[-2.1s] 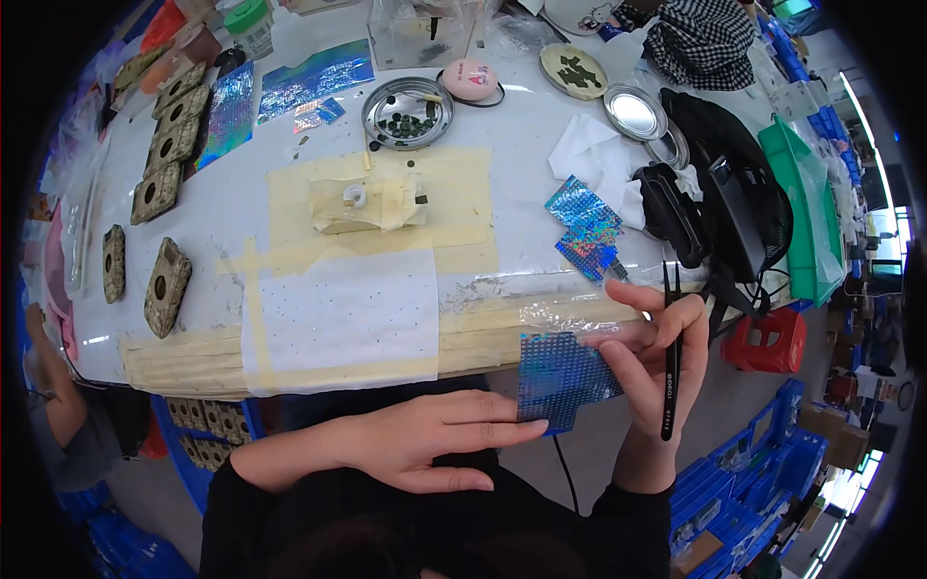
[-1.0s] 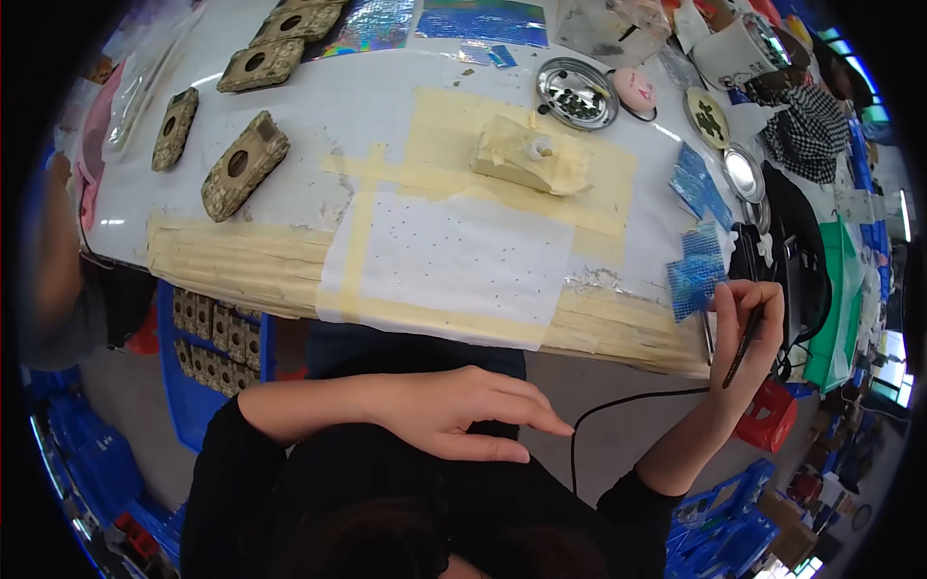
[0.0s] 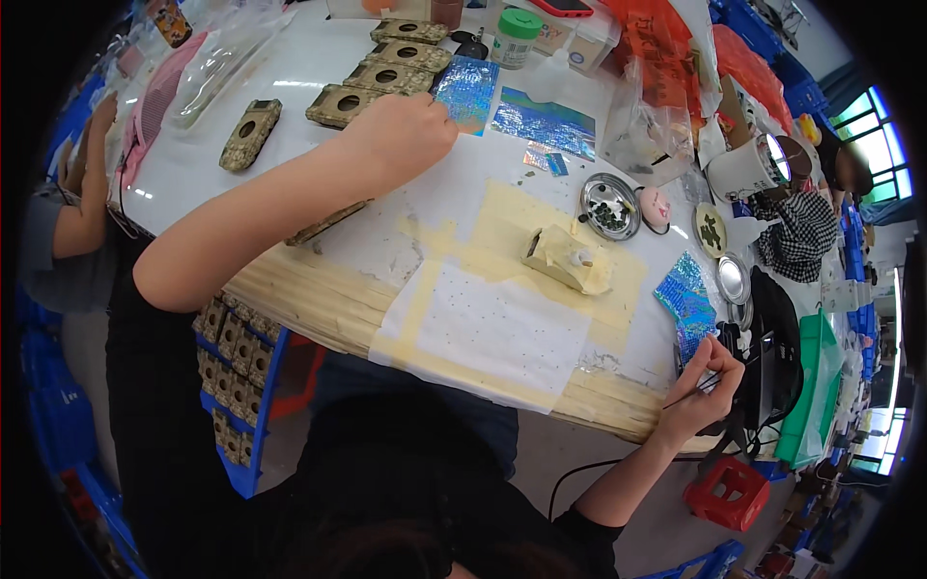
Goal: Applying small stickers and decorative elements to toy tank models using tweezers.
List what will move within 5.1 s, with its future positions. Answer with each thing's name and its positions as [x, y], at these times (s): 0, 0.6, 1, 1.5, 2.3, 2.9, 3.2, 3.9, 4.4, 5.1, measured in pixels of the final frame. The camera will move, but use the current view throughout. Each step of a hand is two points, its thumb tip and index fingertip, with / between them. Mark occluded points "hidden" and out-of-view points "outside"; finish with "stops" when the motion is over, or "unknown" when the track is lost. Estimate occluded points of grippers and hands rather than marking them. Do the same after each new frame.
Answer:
black tweezers: [698, 388] [710, 401] [713, 401] [714, 405] [602, 388] [583, 401] [582, 398] [583, 393] [578, 391] [588, 385]
large holographic sticker sheet: [463, 94] [471, 83] [488, 63] [452, 179] [474, 330] [468, 314] [465, 316] [462, 318] [452, 348] [447, 335]
left hand: [415, 144]/[425, 134] [429, 115]/[431, 109] [428, 73]/[427, 71] [353, 199]/[358, 187] [377, 335]/[383, 322] [439, 360]/[462, 329] [437, 365]/[458, 330] [432, 365]/[458, 335] [390, 309]/[453, 303] [388, 299]/[447, 289]
right hand: [712, 344]/[709, 365] [727, 354]/[718, 379] [729, 354]/[721, 378] [733, 359]/[726, 379] [551, 353]/[592, 365] [540, 354]/[575, 374] [547, 353]/[571, 369] [545, 350]/[570, 366] [540, 355]/[566, 368] [542, 347]/[574, 359]

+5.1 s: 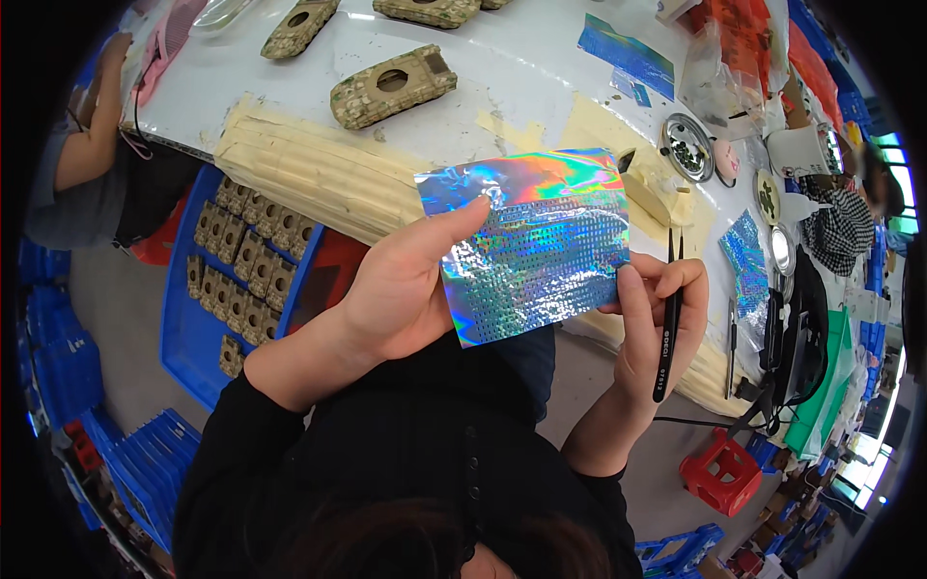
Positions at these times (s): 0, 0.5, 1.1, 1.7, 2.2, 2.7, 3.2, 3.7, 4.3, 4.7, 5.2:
black tweezers: [671, 317] [674, 310] [683, 310] [714, 351] [574, 367] [572, 364] [575, 363] [584, 362] [562, 364] [631, 373] [686, 353]
large holographic sticker sheet: [530, 243] [530, 242] [543, 248] [561, 226] [582, 226] [574, 221] [574, 217] [573, 216] [560, 216] [570, 243] [565, 273]
left hand: [474, 190]/[536, 192] [474, 186]/[538, 187] [486, 213]/[521, 203] [507, 246]/[517, 212] [532, 257]/[524, 212] [534, 256]/[520, 211] [533, 253]/[518, 213] [531, 257]/[518, 212] [534, 250]/[521, 209] [539, 257]/[528, 216] [533, 261]/[521, 192]
right hand: [628, 270]/[658, 288] [629, 268]/[662, 283] [641, 266]/[674, 285] [726, 418]/[719, 290] [535, 331]/[562, 317] [533, 328]/[548, 318] [534, 325]/[551, 319] [539, 322]/[557, 321] [526, 327]/[546, 319] [578, 374]/[623, 331] [659, 307]/[674, 299]

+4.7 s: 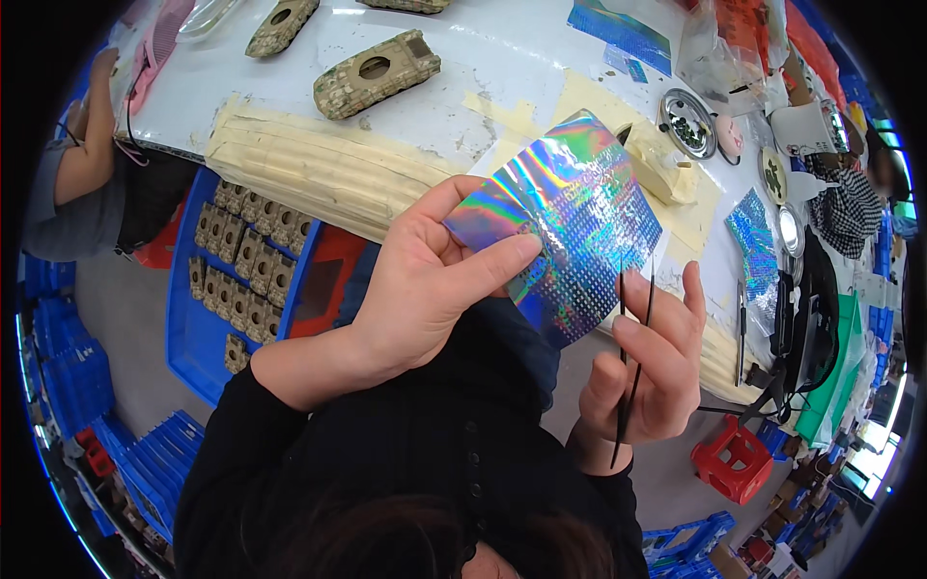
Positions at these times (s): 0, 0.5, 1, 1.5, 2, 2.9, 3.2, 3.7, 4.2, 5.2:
black tweezers: [633, 362] [693, 340] [703, 328] [700, 326] [700, 328] [710, 319] [707, 336] [585, 369] [584, 363] [594, 358]
large holographic sticker sheet: [565, 224] [561, 256] [563, 259] [560, 258] [565, 259] [579, 227] [517, 202] [513, 165] stops
left hand: [532, 240]/[521, 198] [525, 243]/[512, 173] [522, 252]/[513, 160] [521, 250]/[509, 150] [532, 253]/[500, 142] [551, 322]/[552, 227] [537, 280]/[545, 240] [538, 241]/[545, 210] [541, 249]/[549, 208] [539, 247]/[551, 215]
right hand: [575, 364]/[623, 317] [662, 290]/[679, 282] [656, 273]/[702, 279] [662, 269]/[701, 278] [662, 271]/[700, 283] [676, 245]/[718, 262] [737, 400]/[723, 261] [520, 346]/[568, 326] [530, 321]/[567, 309] [541, 303]/[574, 301]

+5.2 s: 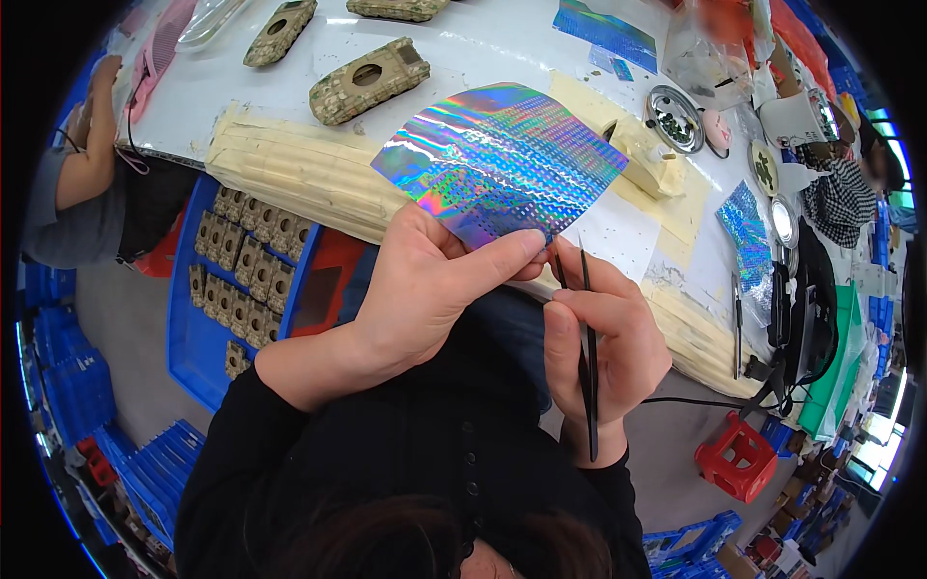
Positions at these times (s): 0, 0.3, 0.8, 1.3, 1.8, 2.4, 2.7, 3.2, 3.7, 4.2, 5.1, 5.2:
black tweezers: [585, 347] [587, 347] [591, 348] [595, 347] [621, 348] [651, 336] [700, 342] [686, 344] [699, 370] [681, 383] [727, 377] [728, 376]
large holographic sticker sheet: [501, 164] [500, 171] [501, 169] [507, 174] [499, 157] [557, 328] [583, 303] [577, 288] [552, 327] [579, 385] [646, 362] [647, 363]
left hand: [527, 240]/[538, 209] [529, 239]/[539, 212] [529, 238]/[536, 209] [528, 242]/[540, 211] [528, 220]/[534, 191] [511, 364]/[506, 343] [539, 323]/[543, 302] [539, 274]/[554, 257] [534, 283]/[546, 276] [572, 367]/[584, 358] [622, 359]/[633, 332] [620, 359]/[632, 331]
right hand: [531, 296]/[563, 291] [531, 294]/[563, 289] [540, 291]/[563, 287] [542, 292]/[565, 288] [550, 339]/[615, 277] [551, 318]/[633, 309] [635, 275]/[679, 312] [639, 274]/[673, 311] [711, 447]/[705, 295] [636, 354]/[677, 356] [703, 334]/[723, 340] [704, 332]/[725, 338]

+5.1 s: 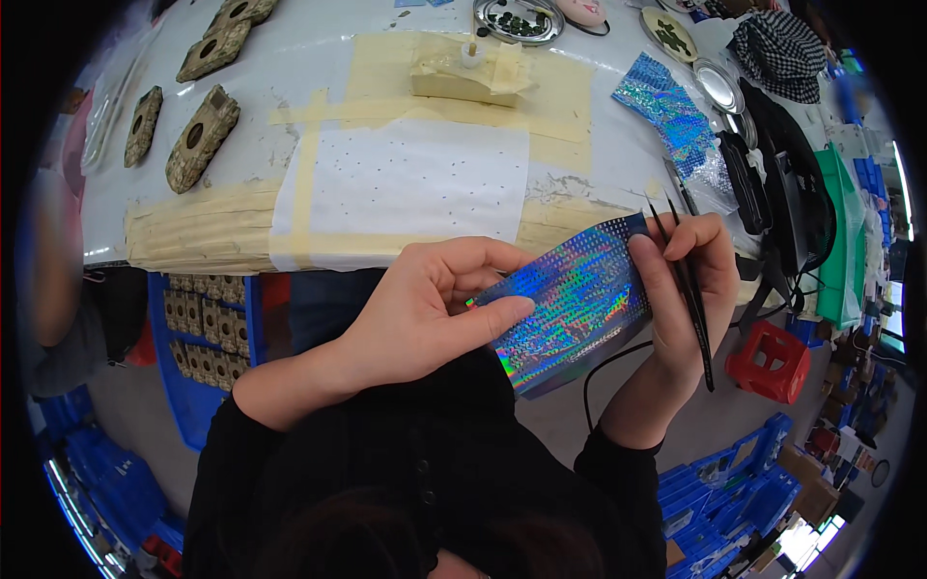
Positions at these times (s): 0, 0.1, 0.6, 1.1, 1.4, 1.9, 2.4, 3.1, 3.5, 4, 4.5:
black tweezers: [688, 294] [690, 291] [673, 300] [675, 328] [646, 271] [625, 244] [565, 323] [501, 339] [499, 339] [517, 340] [538, 343]
large holographic sticker sheet: [565, 304] [566, 305] [536, 336] [511, 383] [509, 329] [462, 258] [458, 241] [435, 244] [431, 245] [424, 253] [430, 253]
left hand: [525, 311]/[541, 271] [521, 311]/[538, 271] [448, 272]/[503, 268] [418, 331]/[486, 311] [488, 337]/[518, 292] [439, 273]/[464, 235] [433, 255]/[459, 230] [423, 254]/[450, 235] [421, 254]/[448, 235] stops
right hand: [637, 247]/[667, 246] [637, 243]/[670, 243] [614, 261]/[647, 261] [602, 298]/[638, 303] [568, 232]/[590, 232] [547, 213]/[581, 204] [468, 417]/[535, 255] [404, 362]/[453, 302] [402, 357]/[455, 300] [416, 372]/[462, 294] [435, 336]/[482, 265]

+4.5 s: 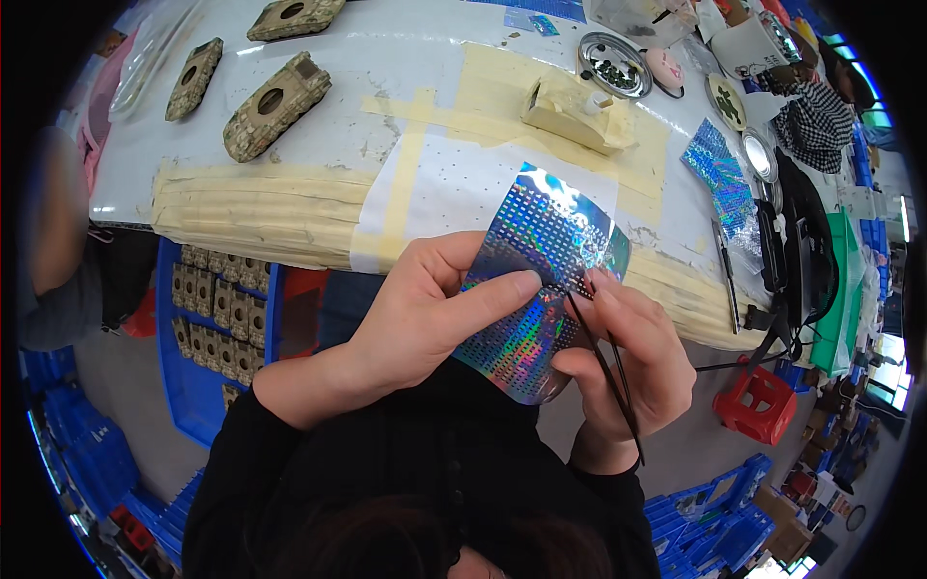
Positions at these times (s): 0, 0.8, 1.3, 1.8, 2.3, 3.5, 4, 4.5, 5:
black tweezers: [610, 371] [606, 381] [625, 365] [706, 360] [714, 316] [686, 214] stops
large holographic sticker sheet: [539, 281] [540, 285] [535, 289] [595, 361] [645, 292] stops
small holographic sticker sheet: [733, 203] [733, 203] [733, 203] [733, 203] [733, 203] [733, 203] [754, 212] [753, 199] [753, 199]
craft knife: [726, 276] [726, 276] [726, 276] [726, 276] [726, 276] [726, 276] [726, 276] [726, 276] [749, 243]
left hand: [529, 278]/[553, 268] [526, 280]/[551, 269] [528, 282]/[553, 271] [591, 369]/[611, 358] [624, 383]/[645, 335] [617, 363]/[630, 301] stops
right hand: [535, 358]/[590, 301] [539, 349]/[567, 309] [555, 351]/[581, 302] [683, 337]/[688, 345] [689, 277]/[703, 284] [728, 266]/[736, 244] [734, 260]/[762, 227] [740, 226]/[775, 189] [738, 233]/[745, 226]

